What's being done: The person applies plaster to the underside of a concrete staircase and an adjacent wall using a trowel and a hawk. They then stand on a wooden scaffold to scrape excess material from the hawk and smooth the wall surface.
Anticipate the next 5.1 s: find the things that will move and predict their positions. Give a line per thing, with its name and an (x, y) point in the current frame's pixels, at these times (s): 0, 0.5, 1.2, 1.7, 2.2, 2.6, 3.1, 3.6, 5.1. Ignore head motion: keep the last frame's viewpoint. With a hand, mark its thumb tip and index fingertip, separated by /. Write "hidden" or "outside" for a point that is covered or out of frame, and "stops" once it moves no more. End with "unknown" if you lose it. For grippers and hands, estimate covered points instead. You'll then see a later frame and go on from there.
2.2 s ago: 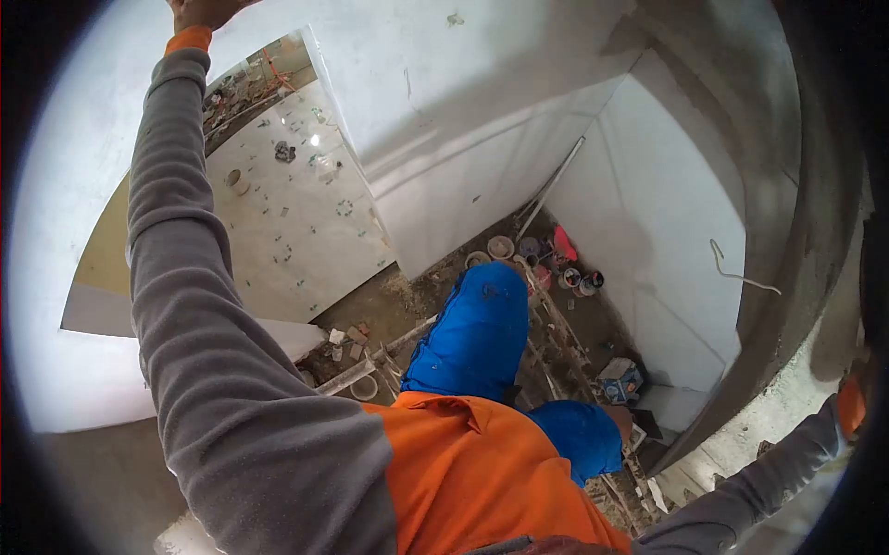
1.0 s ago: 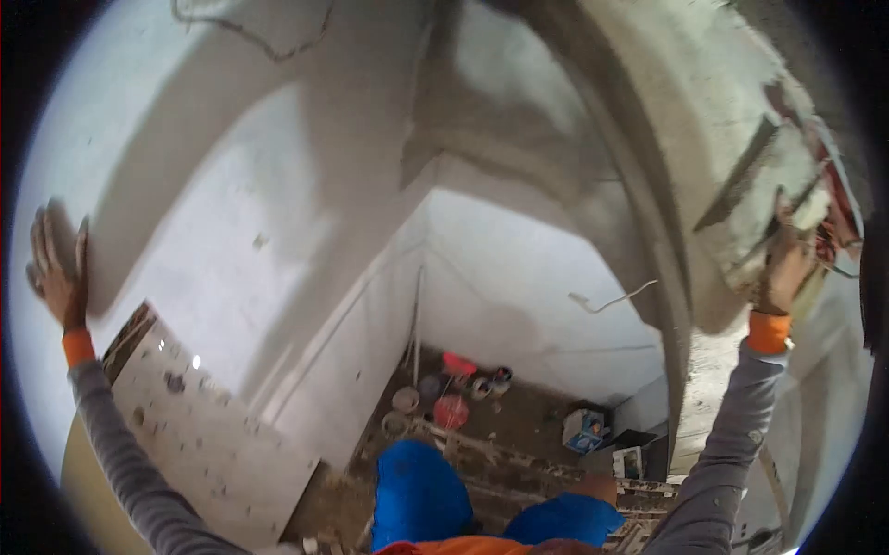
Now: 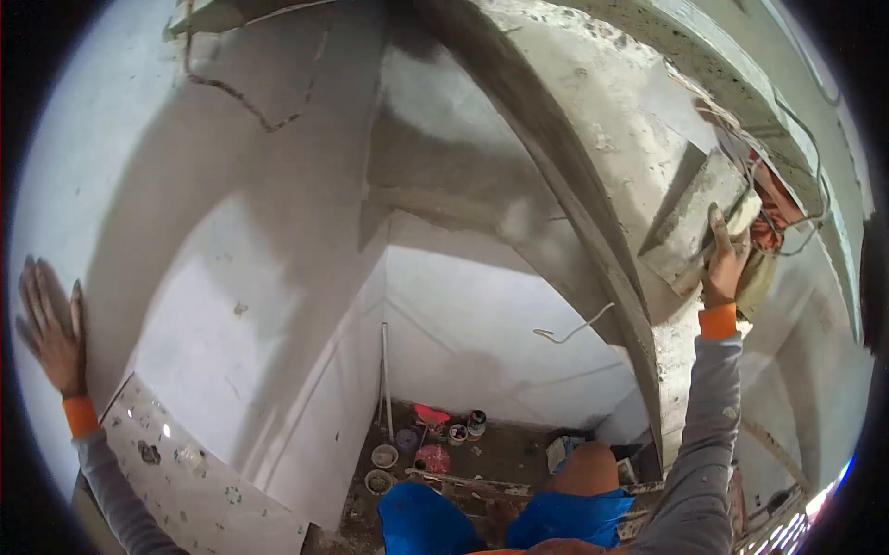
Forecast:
rectangular metal plastering trowel with wooden handle: (703, 222) outside outside outside outside outside outside outside outside
right hand: (719, 214)/(724, 203) outside outside outside outside outside outside outside outside

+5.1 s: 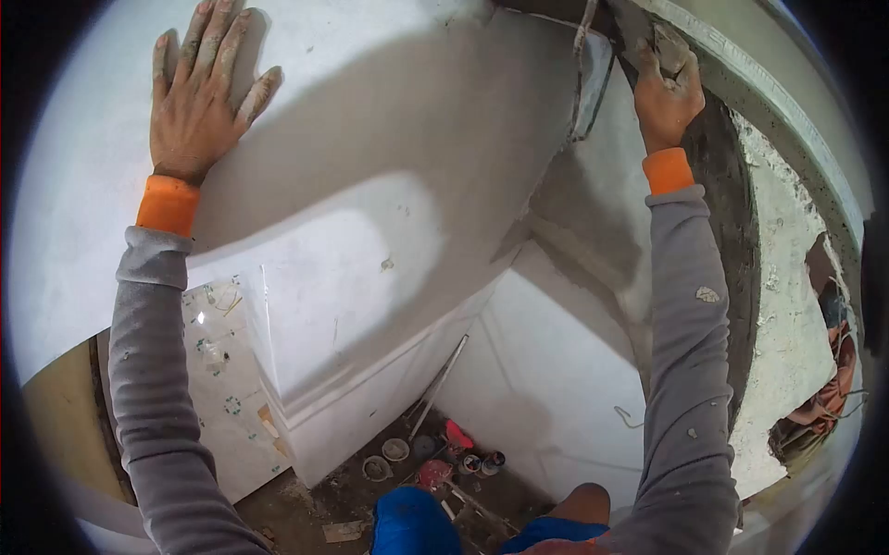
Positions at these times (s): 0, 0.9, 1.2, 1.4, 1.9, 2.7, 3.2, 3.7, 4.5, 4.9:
rectangular metal plastering trowel with wooden handle: (653, 39) (586, 9) (566, 6) outside outside (718, 111) (621, 41) outside (696, 69) (784, 142)
left hand: (285, 66)/outside (266, 72)/(233, 11) (269, 71)/(234, 13) (270, 71)/(233, 13) (268, 70)/(232, 12) (285, 66)/outside (282, 64)/outside (279, 68)/(253, 8) (276, 65)/(256, 1) (284, 60)/outside
right hand: (641, 40)/(658, 36) (583, 8)/outside outside outside outside (696, 101)/(710, 96) (621, 53)/(635, 47) (534, 1)/(545, 1) (685, 70)/(697, 73) (772, 139)/(782, 144)

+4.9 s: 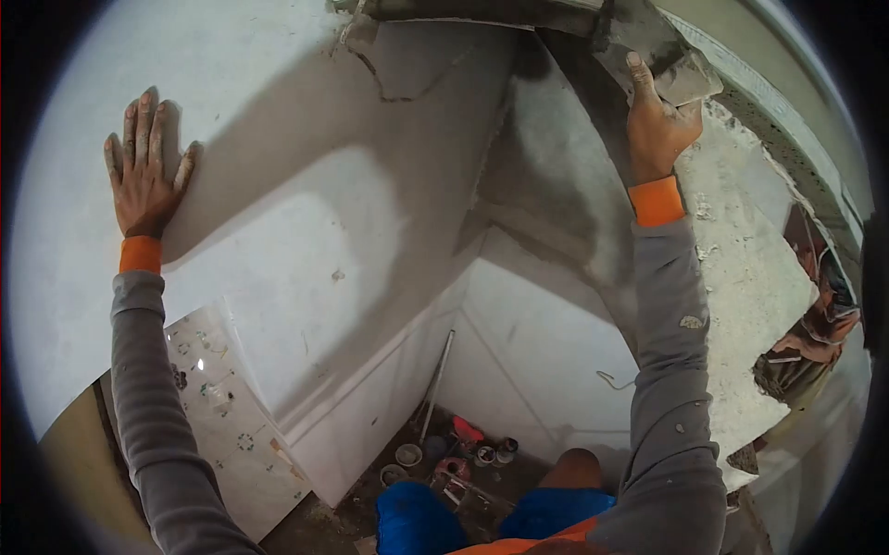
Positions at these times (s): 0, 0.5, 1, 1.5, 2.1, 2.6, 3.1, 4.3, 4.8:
rectangular metal plastering trowel with wooden handle: (656, 55) (681, 68) (830, 223) (719, 322) (825, 327) (818, 225) (668, 188) hidden (405, 404)
left hand: (192, 140)/(166, 94) (188, 140)/(166, 96) (183, 156)/(154, 109) (202, 149)/(173, 96) (194, 151)/(164, 102) unknown
right hand: (635, 56)/(658, 59) (647, 62)/(673, 54) (825, 227)/(840, 232) (700, 330)/(706, 333) (814, 332)/(819, 328) (795, 200)/(824, 206) (632, 193)/(652, 167) unknown

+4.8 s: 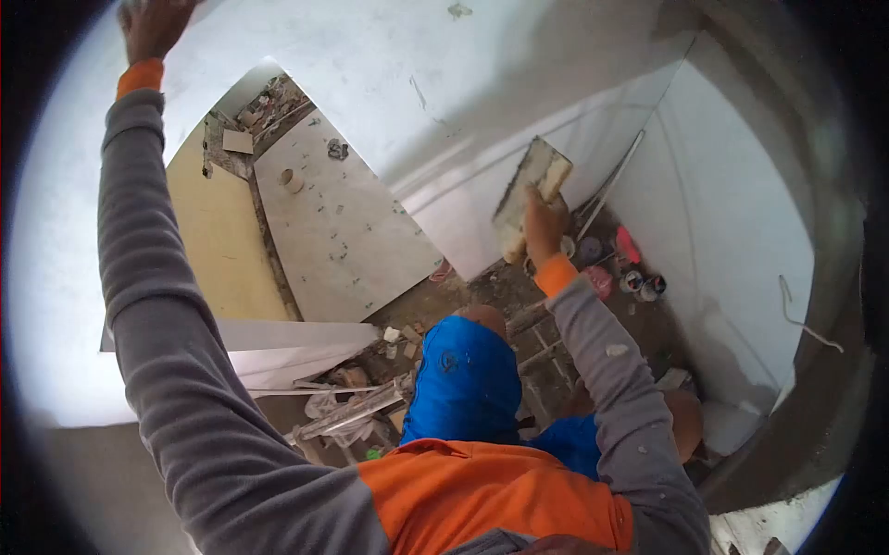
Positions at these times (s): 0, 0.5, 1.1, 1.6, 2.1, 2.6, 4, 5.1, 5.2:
rectangular metal plastering trowel with wooden handle: (533, 191) (441, 152) (438, 152) (443, 149) (444, 152) (457, 162) (443, 158) (436, 158) (444, 154)
right hand: (527, 186)/(531, 188) (436, 150)/(447, 142) (430, 152)/(442, 144) (435, 151)/(448, 145) (432, 150)/(444, 141) (470, 151)/(474, 152) (434, 153)/(441, 149) (431, 154)/(444, 147) (441, 149)/(450, 145)

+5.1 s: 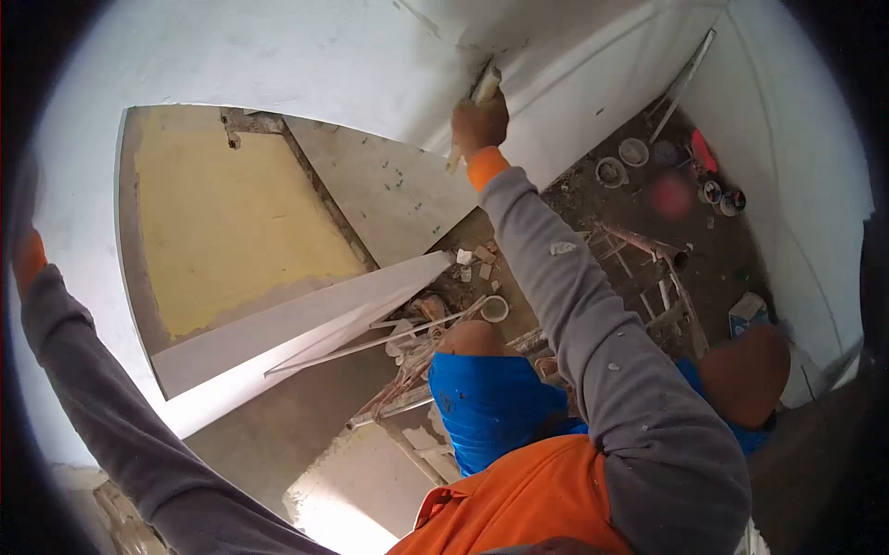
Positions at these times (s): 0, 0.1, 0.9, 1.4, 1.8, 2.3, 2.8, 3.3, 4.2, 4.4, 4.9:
rectangular metal plastering trowel with wooden handle: (476, 100) (486, 93) (487, 93) (492, 91) (498, 91) (474, 95) (440, 99) (458, 123) (754, 366) (759, 359) (762, 360)
right hand: (468, 97)/(484, 81) (480, 87)/(492, 76) (478, 91)/(492, 78) (480, 81)/(496, 65) (487, 78)/(491, 73) (469, 86)/(480, 76) (434, 92)/(460, 78) (453, 143)/(462, 102) (752, 376)/(754, 365) (758, 367)/(764, 351) (759, 369)/(772, 352)

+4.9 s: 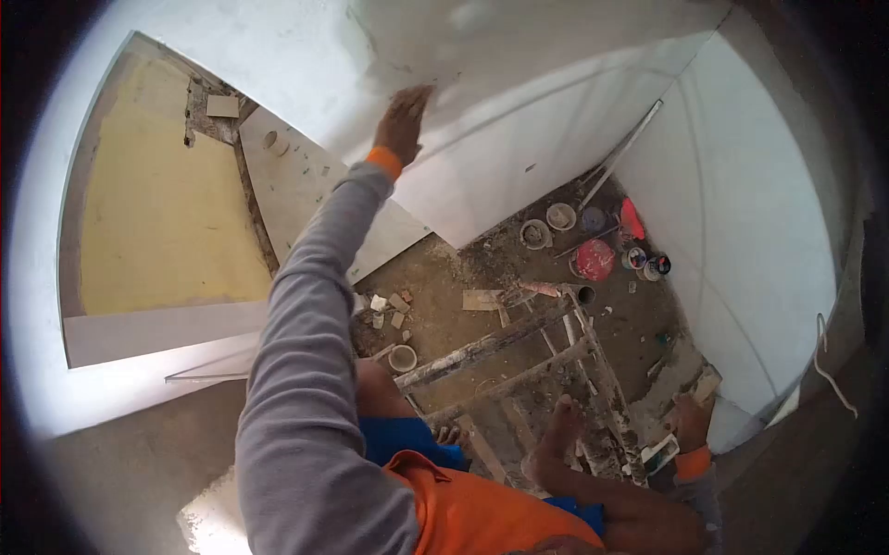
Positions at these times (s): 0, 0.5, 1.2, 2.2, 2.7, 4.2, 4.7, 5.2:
rectangular metal plastering trowel with wooden handle: (681, 391) (677, 399) (686, 400) (595, 507) (552, 541) hidden hidden outside
left hand: (419, 143)/(427, 92) (422, 142)/(428, 92) (436, 154)/(439, 111) unknown
right hand: (678, 399)/(692, 383) (687, 407)/(703, 394) (687, 407)/(688, 400) (564, 547)/(573, 547) (540, 537)/(552, 540) unknown

